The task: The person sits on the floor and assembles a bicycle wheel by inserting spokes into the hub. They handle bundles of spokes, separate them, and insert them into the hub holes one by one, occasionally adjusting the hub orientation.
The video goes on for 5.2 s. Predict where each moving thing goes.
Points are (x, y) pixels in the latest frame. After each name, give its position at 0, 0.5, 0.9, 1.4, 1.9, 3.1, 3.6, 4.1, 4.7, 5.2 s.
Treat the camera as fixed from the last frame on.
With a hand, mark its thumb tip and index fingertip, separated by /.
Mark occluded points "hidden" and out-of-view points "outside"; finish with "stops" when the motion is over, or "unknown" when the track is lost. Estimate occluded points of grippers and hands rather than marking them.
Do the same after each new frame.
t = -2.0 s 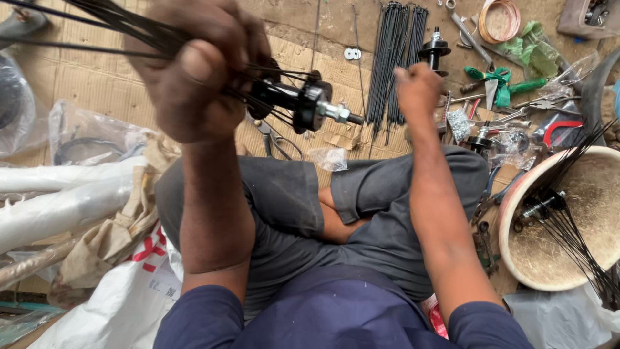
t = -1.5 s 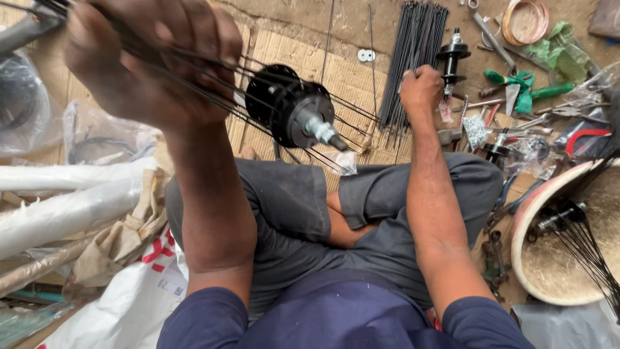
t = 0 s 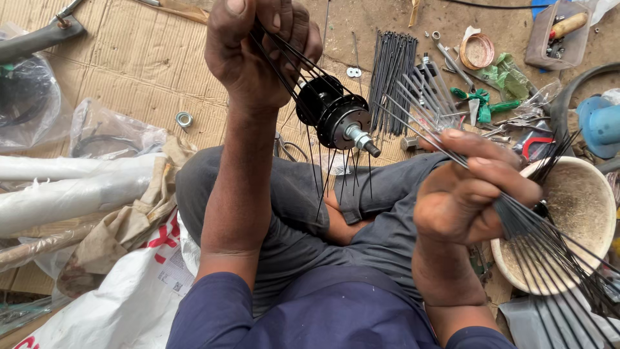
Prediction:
handful of black spokes: (499, 194) (477, 184) (460, 173) (424, 172) (405, 120) (491, 186) (478, 167) (394, 96) (392, 98) (562, 167)
left hand: outside/(272, 28) outside/(282, 25) outside/(281, 23) outside/(283, 24) outside/(282, 13) outside/(273, 8) outside/(274, 5) outside/(274, 4) outside outside/(251, 6)
right hand: (491, 189)/(491, 160) (467, 187)/(468, 156) (442, 166)/(447, 143) (391, 130)/(400, 117) (406, 119)/(403, 107) (458, 179)/(443, 155) (409, 130)/(411, 116) (373, 110)/(387, 91) (392, 115)/(398, 94) (524, 161)/(507, 113)

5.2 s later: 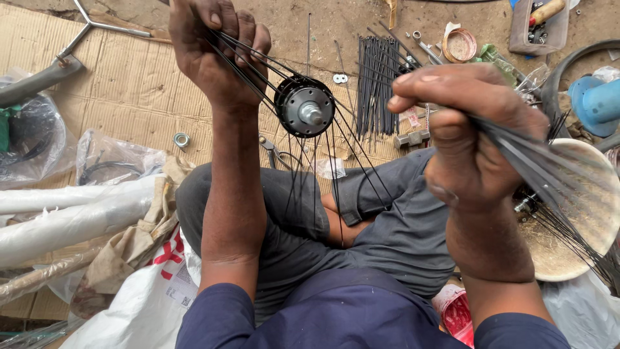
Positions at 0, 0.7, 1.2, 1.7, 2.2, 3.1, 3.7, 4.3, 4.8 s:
black bicycle hub with spokes: (305, 107) (309, 105) (319, 86) (321, 86) (319, 90) (318, 86) (314, 83) (301, 89) (288, 78)
handful of black spokes: (480, 124) (514, 166) (450, 148) (443, 151) (396, 75) (436, 125) (422, 118) (367, 122) (450, 165)
left hand: (171, 8)/(215, 30) (180, 14)/(220, 34) (187, 22)/(227, 34) (192, 20)/(229, 33) (194, 20)/(230, 32) (191, 22)/(227, 33) (185, 26)/(225, 35) (198, 54)/(227, 54) (155, 49)/(176, 42)
right hand: (446, 123)/(429, 86) (500, 171)/(474, 138) (437, 142)/(416, 120) (427, 147)/(410, 126) (364, 87)/(382, 88) (415, 129)/(401, 107) (395, 121)/(389, 110) (361, 150)/(358, 141) (440, 172)/(422, 143)

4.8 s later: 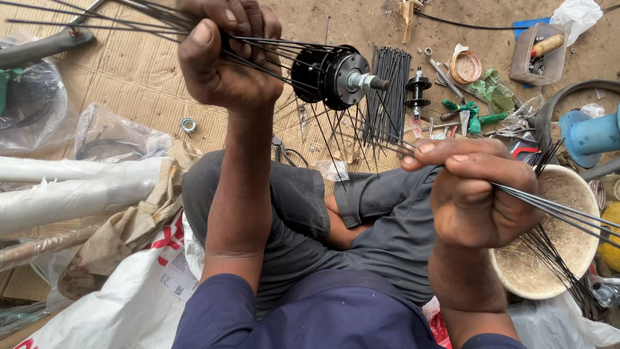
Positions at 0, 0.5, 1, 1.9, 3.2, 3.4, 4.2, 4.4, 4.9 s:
black bicycle hub with spokes: (329, 77) (344, 84) (347, 80) (345, 92) (351, 101) (359, 121) (421, 204) (442, 222) (443, 257)
handful of black spokes: (489, 182) (452, 138) (530, 183) (501, 154) (472, 136) hidden hidden hidden hidden
left hand: (205, 28)/(226, 24) (223, 28)/(246, 27) (219, 14)/(247, 20) (239, 18)/(265, 22) (260, 21)/(283, 31) (281, 29)/(302, 44) (497, 161)/(467, 167) (526, 182)/(476, 188) (561, 213)/(526, 193)
right hand: (480, 188)/(461, 158) (419, 130)/(412, 119) (572, 197)/(524, 163) (491, 160)/(471, 127) (437, 168)/(436, 125) (469, 163)/(458, 117) (462, 110)/(439, 111) (504, 127)/(469, 138) (450, 193)/(455, 178)

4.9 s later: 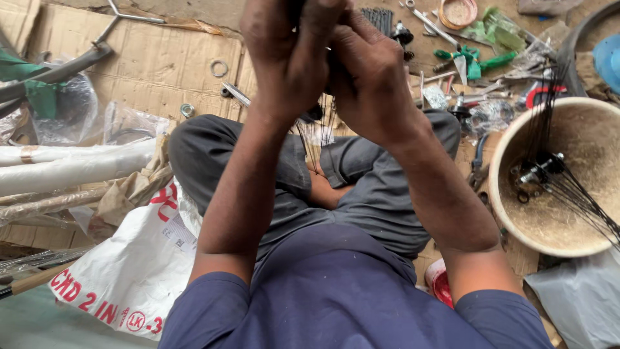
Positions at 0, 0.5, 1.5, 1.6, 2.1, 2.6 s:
black bicycle hub with spokes: (314, 105) (321, 98) (360, 97) (365, 104) (364, 122) (366, 78)
left hand: outside/(325, 4) (282, 4)/(306, 27) (335, 94)/(306, 48) (321, 108)/(294, 80) (280, 93)/(297, 96) (284, 43)/(287, 35)
right hand: (322, 57)/(318, 38) (377, 70)/(362, 80) (426, 62)/(422, 37) (443, 73)/(435, 52) (471, 92)/(450, 72) (460, 38)/(445, 17)

